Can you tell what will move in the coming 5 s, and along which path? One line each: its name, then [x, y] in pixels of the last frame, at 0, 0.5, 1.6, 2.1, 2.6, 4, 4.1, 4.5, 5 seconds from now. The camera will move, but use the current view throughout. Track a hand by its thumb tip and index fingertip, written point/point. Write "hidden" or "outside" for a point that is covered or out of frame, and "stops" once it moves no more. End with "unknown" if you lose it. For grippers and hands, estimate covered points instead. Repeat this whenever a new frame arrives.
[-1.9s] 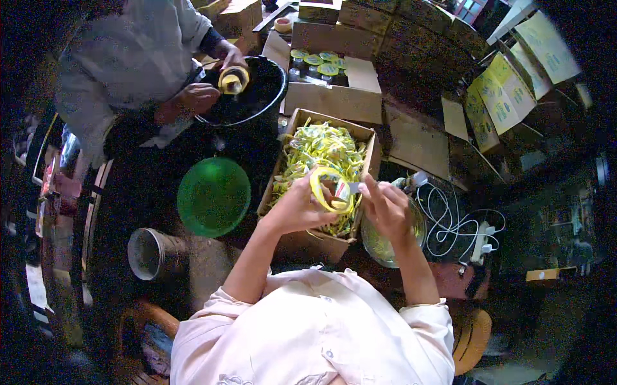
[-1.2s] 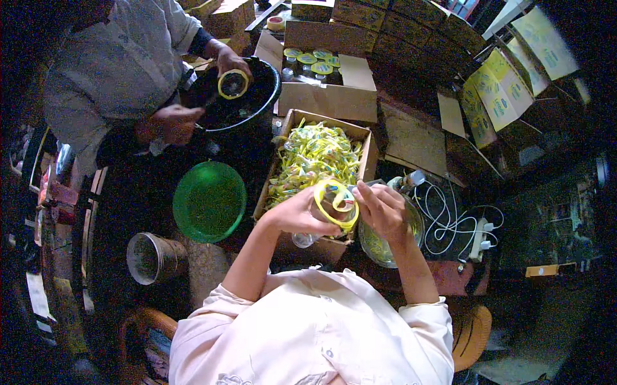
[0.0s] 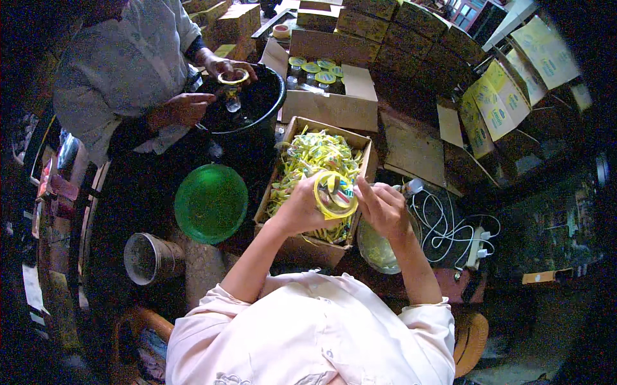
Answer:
clear plastic cup with yellow rim: [334, 196] [332, 203] [332, 201] [331, 197] [305, 152] [299, 179] [297, 180] [275, 171] [286, 185]
small knife: [355, 190] [356, 196] [353, 193] [353, 193] [354, 165] [341, 175] [333, 171] [312, 175] [318, 183]
left hand: [342, 215]/[341, 186] [334, 230]/[344, 194] [339, 222]/[341, 182] [336, 221]/[341, 182] [300, 168]/[301, 131] [317, 193]/[292, 158] [321, 204]/[283, 152] [300, 195]/[264, 142] [311, 203]/[271, 161]
right hand: [364, 197]/[357, 175] [366, 196]/[361, 180] [365, 195]/[361, 177] [359, 195]/[362, 178] [366, 182]/[356, 156] [339, 182]/[344, 172] [332, 183]/[336, 173] [309, 188]/[315, 176] [314, 197]/[321, 187]

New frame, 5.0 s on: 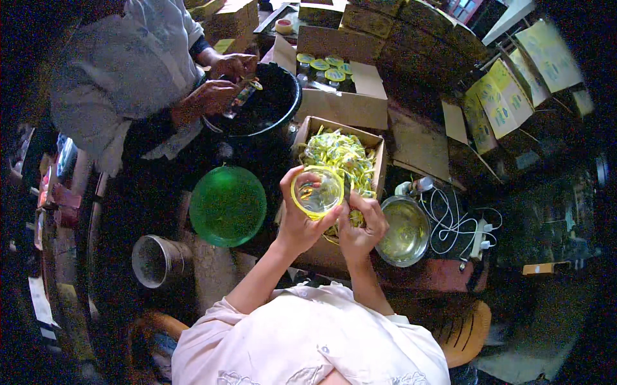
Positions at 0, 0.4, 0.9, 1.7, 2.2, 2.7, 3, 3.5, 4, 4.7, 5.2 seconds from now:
clear plastic cup with yellow rim: [317, 193] [333, 204] [336, 202] [337, 192] [339, 203] [339, 206] [343, 208] [339, 202] [339, 209] [338, 202] [342, 208]
small knife: [347, 190] [358, 191] [361, 194] [366, 193] [365, 193] [363, 196] [366, 195] stops
left hand: [341, 208]/[302, 169] [353, 218]/[321, 180] [354, 221]/[326, 175] [353, 211]/[327, 166] [353, 226]/[332, 174] [350, 231]/[336, 176] [352, 235]/[343, 178] [354, 220]/[340, 183] [344, 226]/[341, 185] [349, 222]/[339, 175] [353, 230]/[342, 181]
right hand: [344, 203]/[350, 193] [355, 205]/[361, 192] [360, 205]/[365, 194] [362, 201]/[368, 195] [361, 203]/[369, 195] [360, 207]/[367, 197] [365, 206]/[369, 197] [363, 207]/[370, 199] [365, 207]/[371, 198] [369, 206]/[375, 201] [367, 209]/[372, 203]

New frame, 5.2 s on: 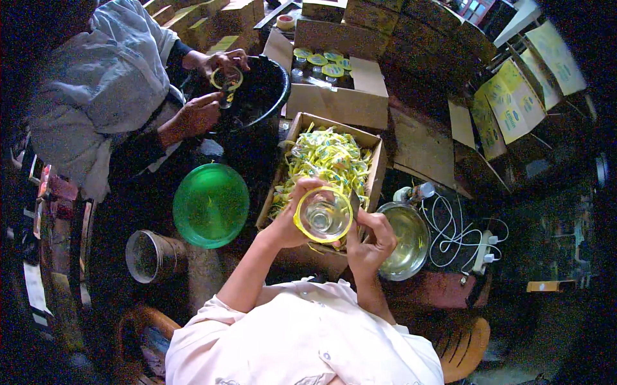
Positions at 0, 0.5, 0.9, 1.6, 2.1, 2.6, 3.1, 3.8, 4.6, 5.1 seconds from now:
clear plastic cup with yellow rim: [324, 215] [326, 213] [321, 199] [327, 204] [326, 205] [324, 205] [323, 208] [329, 212] [321, 196] [323, 201]
small knife: [355, 206] [363, 204] [359, 200] [358, 193] [357, 200] [355, 203] [353, 202] [357, 199] [361, 195] [352, 202]
left hand: [337, 241]/[324, 184] [335, 239]/[324, 186] [337, 222]/[323, 178] [340, 227]/[328, 182] [337, 232]/[329, 183] [334, 235]/[329, 184] [337, 234]/[331, 191] [337, 240]/[337, 193] [339, 218]/[324, 175] [340, 230]/[326, 179]
right hand: [352, 218]/[358, 212] [360, 216]/[366, 210] [356, 213]/[364, 207] [356, 206]/[360, 197] [353, 209]/[360, 201] [352, 214]/[359, 207] [353, 212]/[358, 205] [358, 211]/[361, 202] [358, 206]/[363, 200] [351, 211]/[357, 203]

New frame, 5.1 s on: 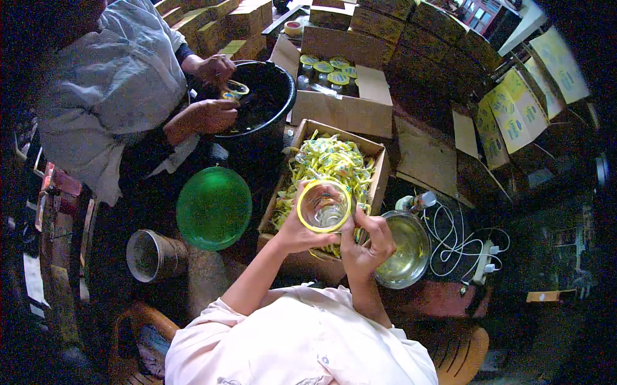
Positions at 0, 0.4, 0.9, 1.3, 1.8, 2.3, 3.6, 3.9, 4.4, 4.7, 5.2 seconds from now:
clear plastic cup with yellow rim: [324, 207] [325, 211] [322, 213] [323, 213] [325, 221] [321, 215] [325, 216] [324, 210] [325, 210] [322, 202] [326, 209]
small knife: [353, 209] [356, 206] [364, 206] [359, 209] [355, 211] [347, 206] [351, 203] [352, 202] [352, 199] stops
left hand: [339, 236]/[327, 186] [337, 239]/[321, 180] [322, 239]/[321, 179] [322, 242]/[320, 182] [323, 252]/[322, 186] [327, 246]/[324, 182] [328, 242]/[330, 186] [334, 240]/[319, 181] [331, 238]/[329, 182] [327, 229]/[315, 167] [338, 236]/[324, 180]
right hand: [351, 218]/[357, 210] [353, 218]/[359, 209] [361, 220]/[367, 212] [353, 221]/[358, 213] [356, 221]/[360, 214] [348, 216]/[352, 206] [354, 215]/[356, 209] [353, 215]/[356, 208] [354, 213]/[357, 206] [350, 213]/[355, 204] [350, 211]/[375, 188]

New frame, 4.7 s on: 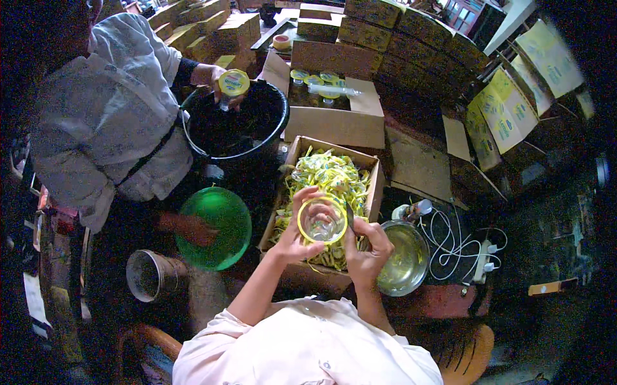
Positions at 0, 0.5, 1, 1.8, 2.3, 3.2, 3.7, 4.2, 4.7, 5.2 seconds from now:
clear plastic cup with yellow rim: [322, 220] [325, 226] [327, 223] [322, 223] [328, 226] [330, 230] [317, 224] [320, 219] [325, 225] [299, 225]
left hand: [328, 246]/[312, 186] [339, 252]/[323, 198] [335, 245]/[330, 195] [329, 243]/[321, 196] [337, 248]/[329, 199] [329, 249]/[337, 205] [319, 238]/[317, 192] [329, 239]/[319, 191] [332, 246]/[327, 197] [264, 197]/[304, 188]
right hand: [349, 228]/[354, 220] [349, 226]/[372, 203] [351, 228]/[374, 206] [348, 228]/[372, 206] [353, 230]/[377, 209] [354, 227]/[382, 205] [344, 227]/[372, 207] [341, 227]/[370, 208] [345, 223]/[372, 204] [347, 225]/[349, 209]

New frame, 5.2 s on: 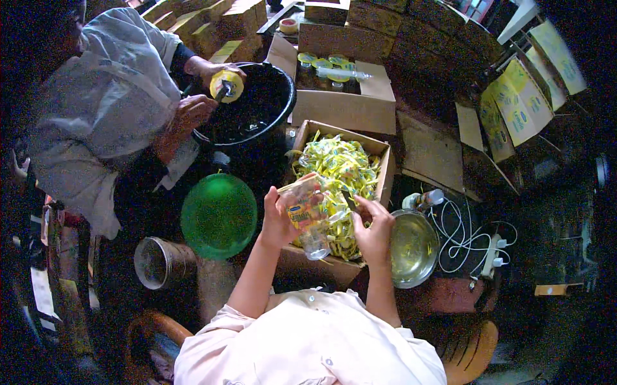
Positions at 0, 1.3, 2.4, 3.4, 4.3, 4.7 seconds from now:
clear plastic cup with yellow rim: [306, 214] [299, 215] [308, 192] [320, 198] stops
small knife: [350, 202] [358, 210] [352, 199] [356, 184] [357, 201] [351, 201]
left hand: [268, 184]/[311, 175] [308, 228]/[293, 179] [321, 212]/[288, 164] [336, 222]/[298, 172] [330, 223]/[292, 177] [335, 223]/[294, 179]
right hand: [356, 214]/[358, 198] [355, 222]/[373, 190] [347, 210]/[355, 200] [354, 198]/[361, 185] [351, 213]/[361, 203] [344, 214]/[355, 204]

